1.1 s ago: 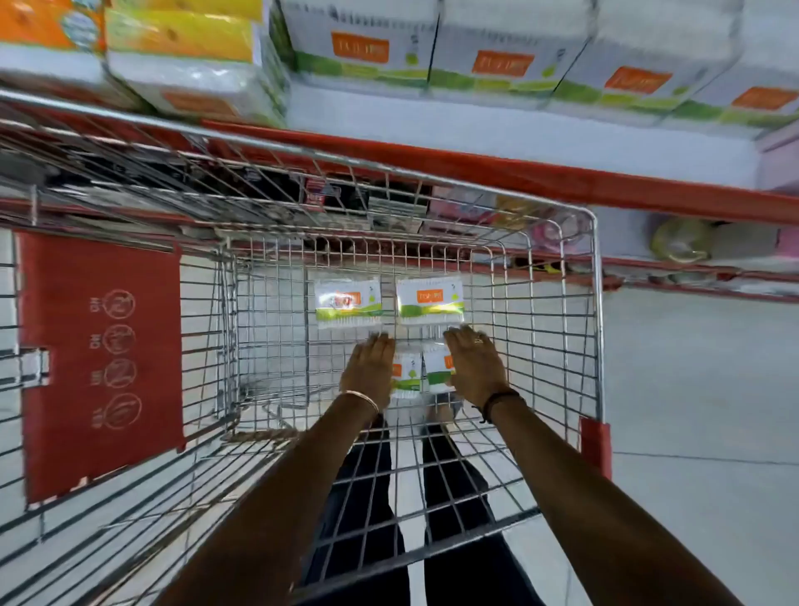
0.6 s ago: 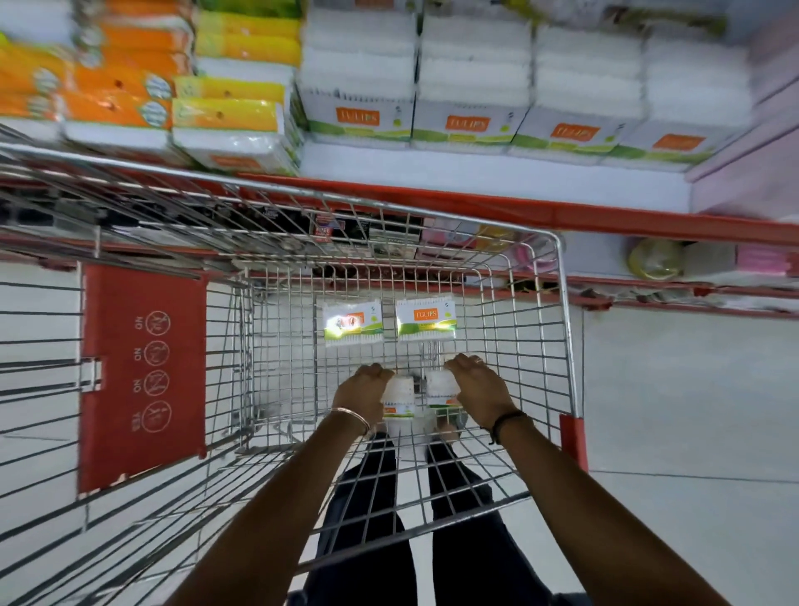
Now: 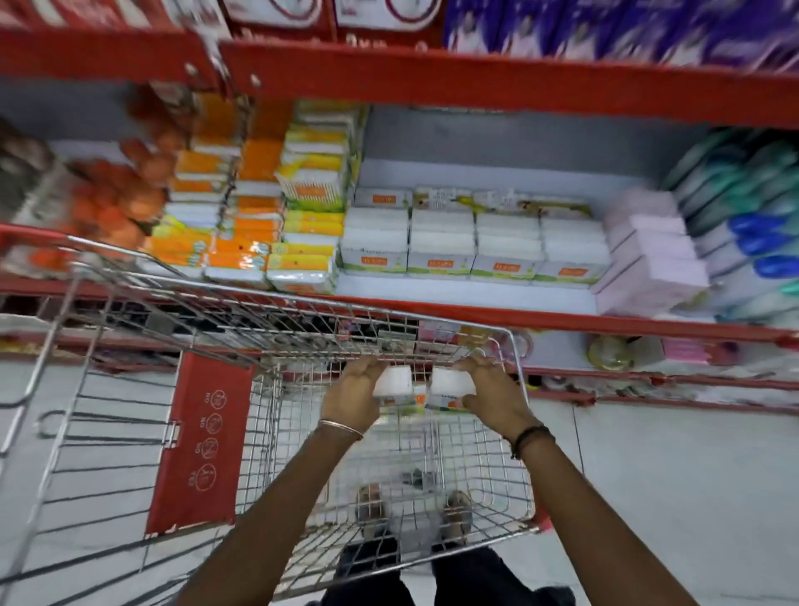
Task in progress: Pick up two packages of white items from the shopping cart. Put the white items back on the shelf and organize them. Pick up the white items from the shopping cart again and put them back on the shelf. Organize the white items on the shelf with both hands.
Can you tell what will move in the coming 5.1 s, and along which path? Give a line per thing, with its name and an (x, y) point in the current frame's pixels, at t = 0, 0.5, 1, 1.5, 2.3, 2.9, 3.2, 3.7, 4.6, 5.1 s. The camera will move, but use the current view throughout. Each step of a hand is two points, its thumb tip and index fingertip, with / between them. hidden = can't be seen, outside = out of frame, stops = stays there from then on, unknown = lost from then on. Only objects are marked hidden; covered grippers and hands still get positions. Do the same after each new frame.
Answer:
white Tulips cotton swab pack: (391, 385) (379, 280) (377, 279) (370, 277) stops
white Tulips cotton swab pack: (451, 387) (444, 279) (432, 280) stops
white Tulips cotton swab pack: (363, 406) (363, 406) (363, 406) (363, 406) (371, 409) (380, 415) (400, 386) (497, 317) (515, 288) (507, 286)
white Tulips cotton swab pack: (421, 401) (421, 401) (421, 401) (421, 401) (416, 406) (423, 416) (448, 389) (559, 311) (569, 292) (576, 292)
left hand: (373, 402)/(384, 365) (361, 299)/(370, 258) (359, 294)/(378, 258) (365, 321)/(377, 301) (368, 426)/(360, 386) (365, 424)/(376, 398) (387, 395)/(393, 364) (473, 324)/(490, 280) (500, 295)/(526, 264) (512, 272)/(480, 301)
right hand: (466, 405)/(455, 369) (460, 291)/(449, 255) (448, 292)/(430, 259) (418, 336)/(415, 317) (420, 420)/(422, 379) (436, 426)/(428, 397) (464, 402)/(455, 365) (585, 325)/(570, 285) (589, 307)/(566, 273) (581, 285)/(569, 307)

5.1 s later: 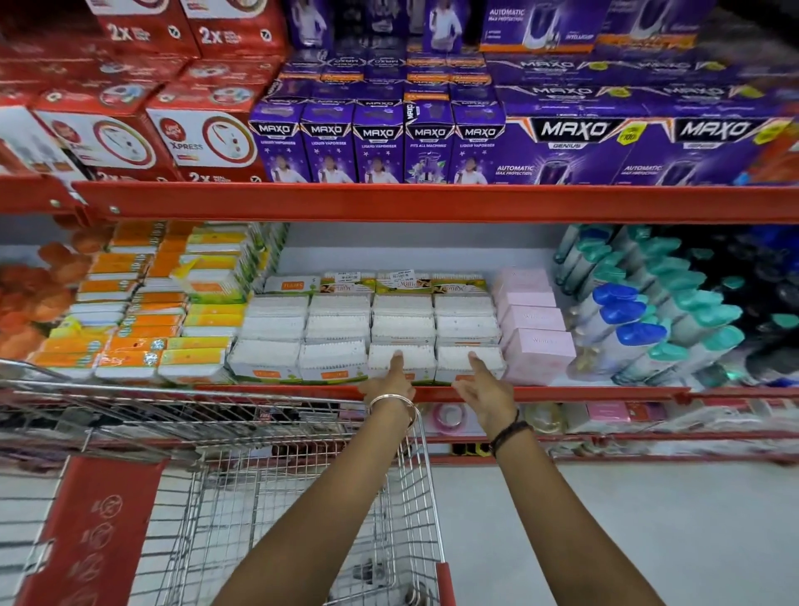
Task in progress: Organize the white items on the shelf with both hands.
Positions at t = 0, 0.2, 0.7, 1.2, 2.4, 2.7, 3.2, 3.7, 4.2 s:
left hand: (398, 349)/(378, 378) (405, 353)/(386, 374) (412, 345)/(395, 362) (320, 365)/(311, 381) (253, 350)/(242, 367) (277, 319)/(269, 310) (289, 326)/(289, 303) (335, 329)/(332, 300) (377, 335)/(369, 309)
right hand: (467, 357)/(466, 377) (464, 361)/(465, 372) (465, 352)/(471, 359) (410, 380)/(412, 393) (331, 349)/(343, 375) (321, 323)/(344, 307) (309, 329)/(326, 302) (396, 324)/(412, 302) (409, 329)/(421, 310)

